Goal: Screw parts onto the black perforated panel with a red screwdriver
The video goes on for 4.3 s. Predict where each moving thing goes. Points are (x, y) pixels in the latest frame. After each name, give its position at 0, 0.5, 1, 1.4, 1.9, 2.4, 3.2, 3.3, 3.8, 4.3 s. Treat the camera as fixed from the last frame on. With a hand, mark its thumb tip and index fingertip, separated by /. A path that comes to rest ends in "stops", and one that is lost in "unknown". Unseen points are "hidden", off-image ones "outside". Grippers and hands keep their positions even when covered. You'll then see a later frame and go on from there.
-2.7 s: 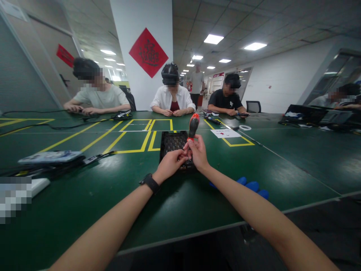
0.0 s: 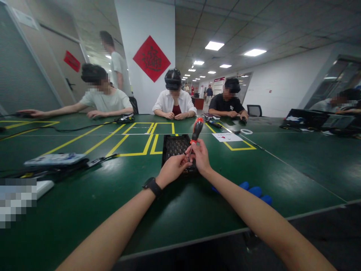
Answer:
red and black screwdriver: (195, 136) (195, 137) (195, 137) (195, 137) (195, 137) (198, 137) (200, 135) (201, 133) (151, 132) (149, 145)
left hand: (191, 164)/(187, 165) (191, 165)/(187, 165) (191, 164)/(187, 165) (190, 163)/(186, 164) (188, 161)/(189, 164) (188, 162)/(187, 163) (191, 159)/(190, 160) (191, 157)/(189, 159) (153, 147)/(152, 150) (151, 153)/(150, 158)
right hand: (194, 144)/(193, 142) (196, 143)/(190, 139) (197, 143)/(191, 139) (194, 143)/(192, 140) (196, 143)/(191, 141) (195, 143)/(194, 140) (197, 140)/(193, 138) (197, 138)/(192, 137) (206, 143)/(206, 147) (202, 140)/(202, 141)

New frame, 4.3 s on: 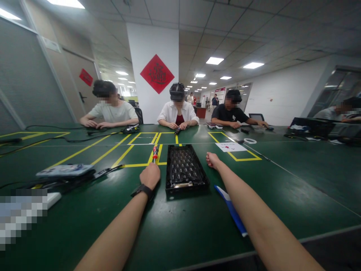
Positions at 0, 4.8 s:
black perforated panel: (185, 167) (271, 177)
left hand: (157, 165)/(155, 169) (166, 169)/(162, 175)
right hand: (206, 152)/(206, 152) (280, 192)/(291, 199)

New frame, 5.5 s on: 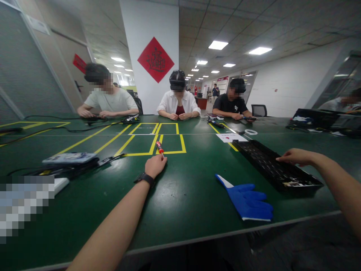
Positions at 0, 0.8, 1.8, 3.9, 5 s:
red and black screwdriver: (161, 151) (160, 151) (161, 151) (160, 150) (164, 128)
black perforated panel: (271, 165) (271, 165) (271, 165) (265, 156) (182, 166)
small brass-colored metal part: (292, 183) (289, 183) (289, 183) (188, 148) (188, 148)
left hand: (167, 157)/(163, 162) (166, 158)/(163, 162) (167, 157)/(164, 162) (165, 157)/(161, 161) (166, 146)/(164, 149)
right hand: (277, 158)/(285, 163) (289, 178)/(289, 179) (290, 181)/(292, 182) (280, 152)/(281, 156) (170, 138)/(171, 137)

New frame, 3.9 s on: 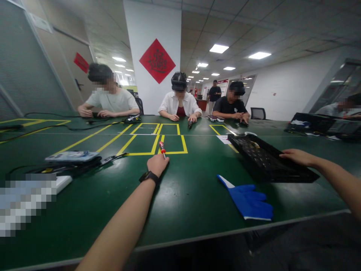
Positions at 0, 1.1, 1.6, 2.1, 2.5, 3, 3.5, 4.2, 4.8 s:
red and black screwdriver: (163, 151) (169, 129) (209, 148) (206, 153) (204, 152) (204, 152) (205, 153) (203, 150) (202, 147)
black perforated panel: (265, 158) (186, 166) (185, 165) (190, 164) stops
small brass-colored metal part: (254, 145) (254, 145) (254, 145) (254, 145) (254, 145) (191, 148) (192, 147) (194, 146) (196, 149)
left hand: (168, 158)/(164, 162) (171, 147)/(167, 150) (172, 153)/(172, 145) (171, 153)/(176, 150) (184, 152)/(185, 150) (192, 149)/(191, 147) (195, 146)/(192, 145) (192, 148)/(192, 149) (193, 152)/(194, 153)
right hand: (280, 154)/(280, 158) (175, 138)/(175, 138) (205, 141)/(201, 148) (202, 154)/(207, 157) (203, 153)/(208, 156) (204, 155)/(208, 156) (205, 154)/(209, 156) (195, 151)/(197, 155) (196, 150)/(196, 159)

